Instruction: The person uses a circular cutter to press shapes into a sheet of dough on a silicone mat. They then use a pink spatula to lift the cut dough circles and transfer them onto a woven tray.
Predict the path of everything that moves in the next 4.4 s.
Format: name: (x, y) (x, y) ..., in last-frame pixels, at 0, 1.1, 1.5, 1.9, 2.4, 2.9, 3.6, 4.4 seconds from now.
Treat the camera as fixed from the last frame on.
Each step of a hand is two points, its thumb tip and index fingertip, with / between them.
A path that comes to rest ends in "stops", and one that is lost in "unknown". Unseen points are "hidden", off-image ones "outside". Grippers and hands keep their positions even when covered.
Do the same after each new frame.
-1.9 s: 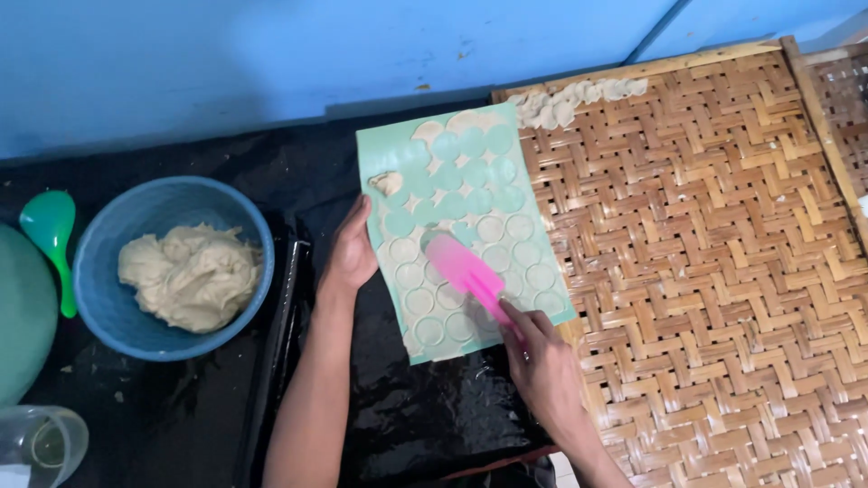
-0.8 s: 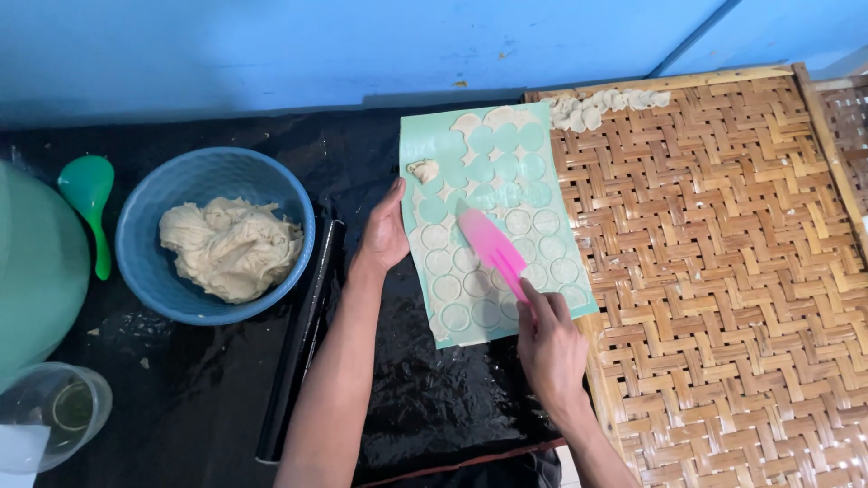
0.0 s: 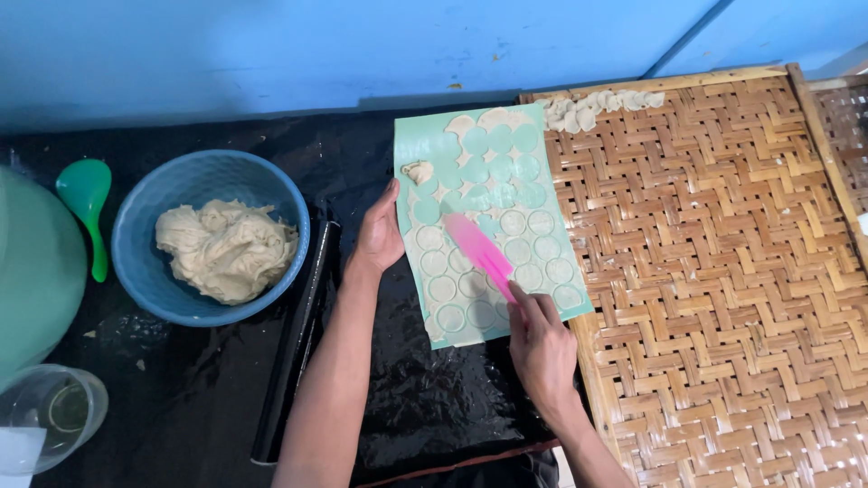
pink spatula: (483, 253) (484, 257) (484, 258) (477, 254) (467, 258) (607, 178) (633, 146) (570, 258)
dough circle: (430, 237) (430, 237) (430, 237) (430, 237) (419, 240) (580, 141) (606, 119) (606, 119)
right hand: (514, 306)/(512, 283) (513, 306)/(514, 283) (512, 303)/(514, 283) (510, 297)/(507, 276) (506, 300)/(504, 285) (614, 226)/(619, 217) (637, 190)/(647, 176) (587, 309)/(594, 294)

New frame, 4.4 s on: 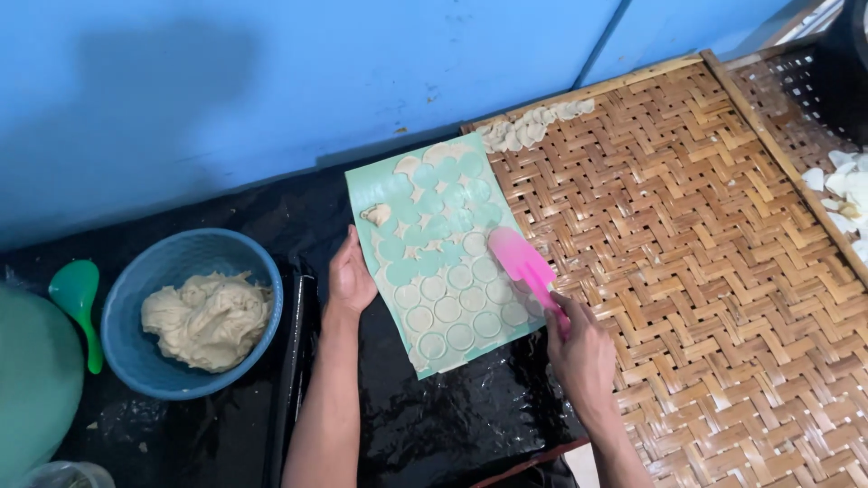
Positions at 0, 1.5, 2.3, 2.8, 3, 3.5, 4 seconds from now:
pink spatula: (525, 266) (515, 240) (570, 147) (563, 176) (549, 239) (552, 255) (547, 255)
dough circle: (475, 244) (481, 221) (556, 117) (546, 119) hidden hidden hidden
right hand: (550, 312)/(555, 296) (543, 288)/(542, 276) (579, 181)/(584, 177) (583, 217)/(587, 206) (575, 280)/(580, 266) (574, 298)/(581, 286) (570, 295)/(575, 282)

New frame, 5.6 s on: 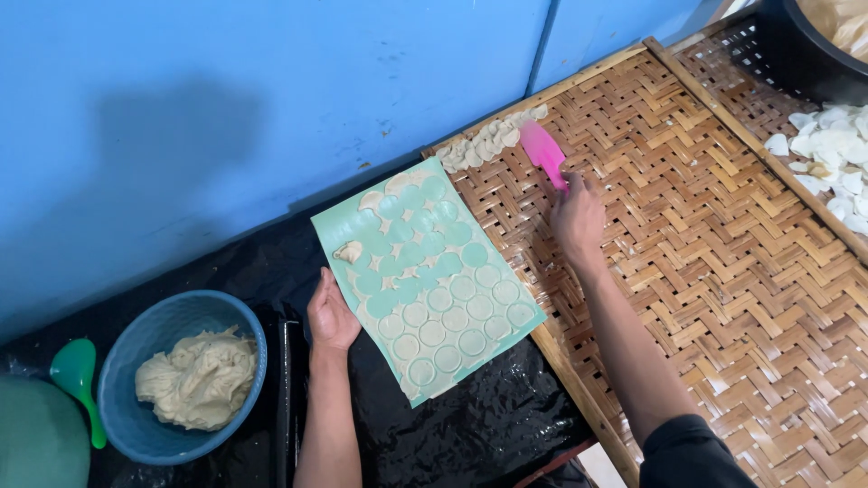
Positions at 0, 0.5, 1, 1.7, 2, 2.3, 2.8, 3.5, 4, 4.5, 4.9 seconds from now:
pink spatula: (544, 153) (528, 270) (534, 289) (536, 282) (529, 286) (516, 281) (556, 162) (558, 144) (564, 185) (522, 306) (516, 310)
dough circle: (487, 275) (487, 275) (487, 275) (487, 275) (487, 280) (475, 273) (525, 142) (533, 123) hidden hidden hidden
left hand: (322, 270)/(347, 253) (322, 274)/(347, 254) (320, 275)/(345, 256) (320, 275)/(346, 257) (321, 276)/(348, 257) (322, 275)/(348, 257) (321, 276)/(347, 259) (323, 275)/(345, 258) (329, 268)/(351, 251) (332, 259)/(361, 240) (328, 261)/(360, 243)
right hand: (561, 191)/(567, 178) (561, 307)/(563, 290) (571, 327)/(576, 313) (567, 321)/(572, 309) (566, 321)/(568, 306) (562, 318)/(556, 311) (575, 200)/(578, 192) (574, 181)/(579, 173) (584, 233)/(587, 221) (549, 351)/(554, 332) (543, 356)/(547, 337)

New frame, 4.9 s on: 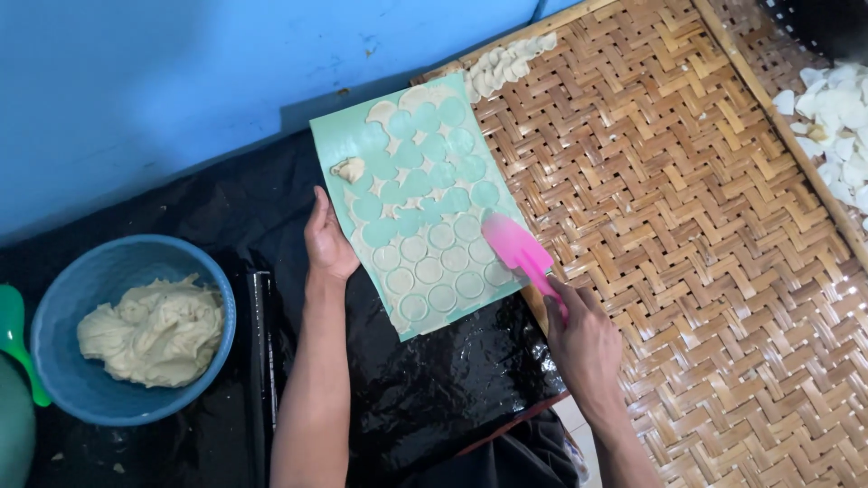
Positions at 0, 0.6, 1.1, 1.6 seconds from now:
pink spatula: (521, 251) (512, 244) (519, 208) (558, 88)
dough circle: (467, 226) (467, 226) (479, 187) (539, 54)
right hand: (547, 298)/(551, 280) (541, 284)/(544, 267) (553, 254)/(547, 241) (567, 134)/(570, 122)

